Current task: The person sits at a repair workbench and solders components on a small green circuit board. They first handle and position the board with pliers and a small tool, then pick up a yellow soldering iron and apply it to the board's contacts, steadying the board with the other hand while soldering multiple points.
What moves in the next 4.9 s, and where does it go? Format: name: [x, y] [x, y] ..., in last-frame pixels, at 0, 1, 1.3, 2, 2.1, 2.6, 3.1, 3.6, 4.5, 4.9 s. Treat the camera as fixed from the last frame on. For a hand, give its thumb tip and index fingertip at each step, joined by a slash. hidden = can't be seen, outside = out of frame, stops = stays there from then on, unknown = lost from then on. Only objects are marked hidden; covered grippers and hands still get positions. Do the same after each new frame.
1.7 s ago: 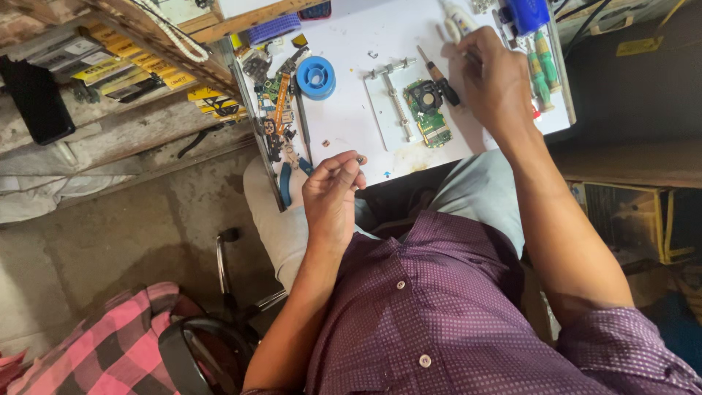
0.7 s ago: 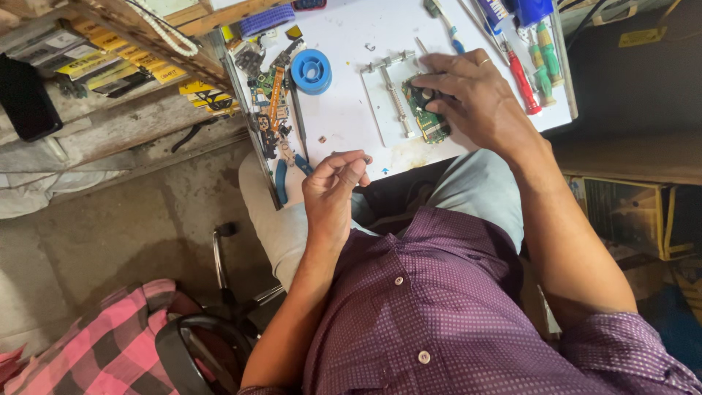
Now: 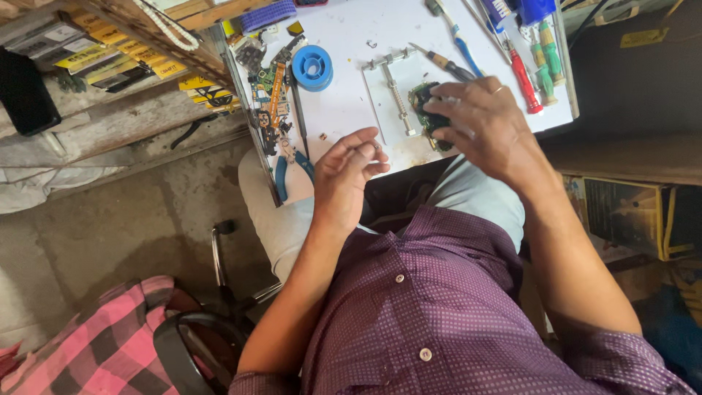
small green circuit board: [432, 115] [433, 115] [438, 113] [437, 112] [437, 112] [446, 115] [432, 139] [430, 141] [434, 137] [434, 137]
tiny metal component: [376, 146] hidden hidden hidden hidden hidden hidden hidden hidden [428, 162]
metal circuit board holder: [394, 95] [392, 93] [392, 93] [392, 93] [392, 93] [390, 89] [383, 89] [381, 89] stops
left hand: [367, 149]/[375, 135] [410, 138]/[408, 109] [406, 139]/[396, 105] [408, 140]/[403, 125] [410, 140]/[403, 127] [402, 133]/[395, 123] [391, 131]/[383, 123] [389, 135]/[381, 126] [394, 141]/[391, 124] [392, 134]/[410, 116]
right hand: [440, 135]/[432, 104] [443, 116]/[426, 88] [442, 127]/[433, 95] [432, 154]/[430, 132] [430, 156]/[431, 134] [439, 153]/[445, 135] [425, 180]/[427, 159] [419, 181]/[423, 157] [477, 169]/[485, 158] [435, 168]/[437, 157]

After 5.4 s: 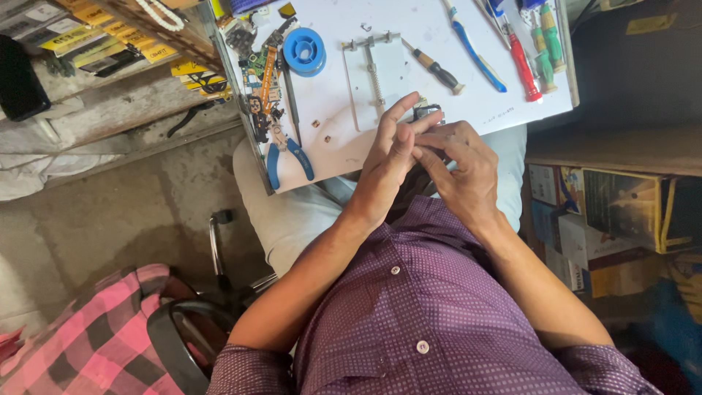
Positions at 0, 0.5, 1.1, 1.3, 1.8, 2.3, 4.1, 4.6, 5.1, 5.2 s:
tiny metal component: [415, 147] [434, 133] [434, 135] [428, 137] [418, 137] [364, 131] hidden hidden hidden hidden
left hand: [400, 130]/[415, 97] [423, 139]/[424, 109] [426, 143]/[423, 130] [422, 143]/[419, 132] [405, 143]/[402, 132] [363, 134]/[359, 126] [357, 131]/[355, 126] [388, 116]/[390, 107] [340, 83]/[338, 75] [333, 70]/[330, 65]
right hand: [416, 151]/[418, 135] [439, 141]/[438, 130] [444, 136]/[432, 136] [439, 137]/[428, 137] [424, 142]/[414, 144] outside unknown

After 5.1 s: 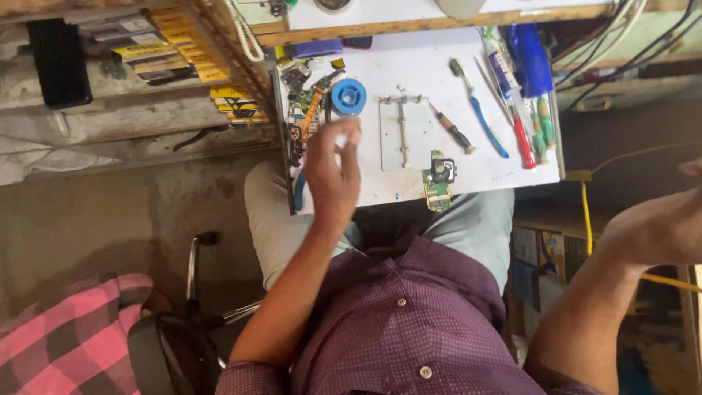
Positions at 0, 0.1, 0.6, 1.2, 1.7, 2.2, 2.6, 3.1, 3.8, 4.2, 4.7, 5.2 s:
yellow soldering iron: [693, 168] [666, 155] [508, 160] [439, 159] [431, 148] [431, 149] [430, 148] [437, 143] [484, 165] [469, 165] stops
blue solder wire spool: [349, 97] [349, 97] [345, 109] [337, 115] stops
left hand: [358, 128]/[358, 122] [354, 116]/[353, 112] [338, 81]/[337, 76] [331, 141]/[331, 138] [375, 193]/[374, 187] [373, 191]/[371, 185] [372, 190]/[370, 184] [369, 186]/[367, 178] [362, 157]/[363, 150] [357, 153]/[357, 147] [359, 155]/[353, 144] [360, 154]/[352, 143]
right hand: outside [687, 188]/[684, 179] [498, 161]/[527, 162] [425, 162]/[437, 153] [416, 151]/[425, 140] [413, 151]/[422, 140] [412, 150]/[421, 139] [425, 146]/[434, 133] [496, 166]/[492, 157] [479, 163]/[477, 155] [474, 166]/[474, 157] [472, 165]/[472, 156]

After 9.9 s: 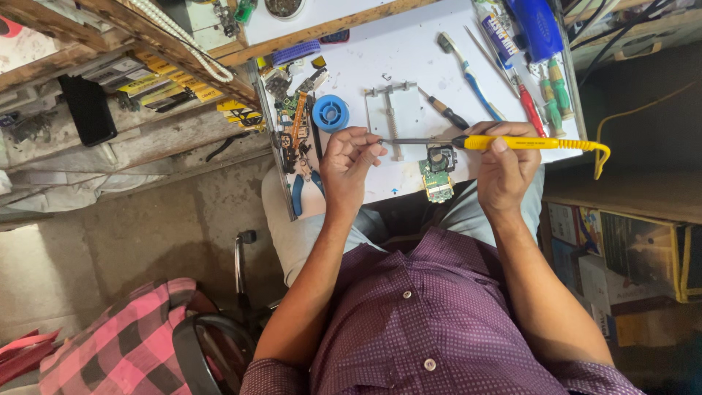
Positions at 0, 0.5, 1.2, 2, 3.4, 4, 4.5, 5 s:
yellow soldering iron: [488, 143] [490, 141] [510, 131] [576, 167] [523, 175] [488, 169] [489, 166] [528, 155]
tiny metal component: [381, 140] [382, 140] [374, 141] [435, 188] [428, 178] [442, 182] [448, 181] [479, 174]
left hand: [377, 147]/[365, 132] [375, 146]/[362, 130] [367, 146]/[363, 132] [421, 191]/[422, 179] [423, 182]/[428, 172] [435, 186]/[436, 167] [437, 186]/[434, 167] [442, 208]/[434, 168]
right hand: [497, 143]/[497, 131] [502, 139]/[501, 128] [530, 127]/[520, 119] [592, 169]/[590, 161] [504, 195]/[500, 182] [449, 188]/[464, 184] [454, 184]/[465, 182] [482, 177]/[501, 174]

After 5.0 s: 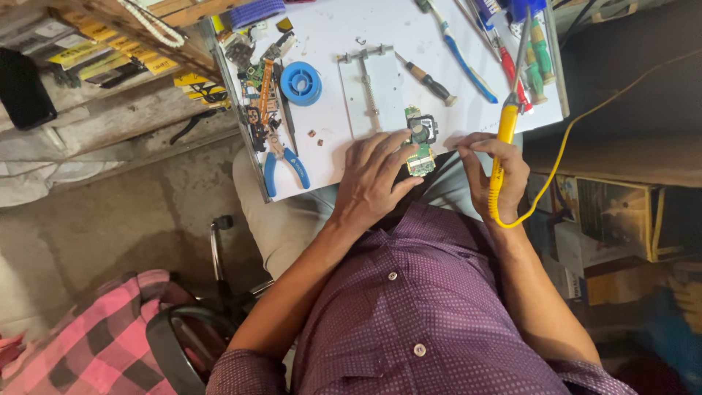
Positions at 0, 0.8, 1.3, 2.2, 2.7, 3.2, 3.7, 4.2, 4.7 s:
small green circuit board: [420, 142] [424, 126] [427, 118] stops
yellow soldering iron: [507, 125] [499, 122] [506, 110] [498, 111] [496, 112] stops
tiny metal component: [458, 146] [453, 149] [456, 138] [449, 139] stops
left hand: [422, 183]/[414, 142] [430, 166]/[423, 125] [439, 156]/[428, 117] [438, 155]/[425, 120] stops

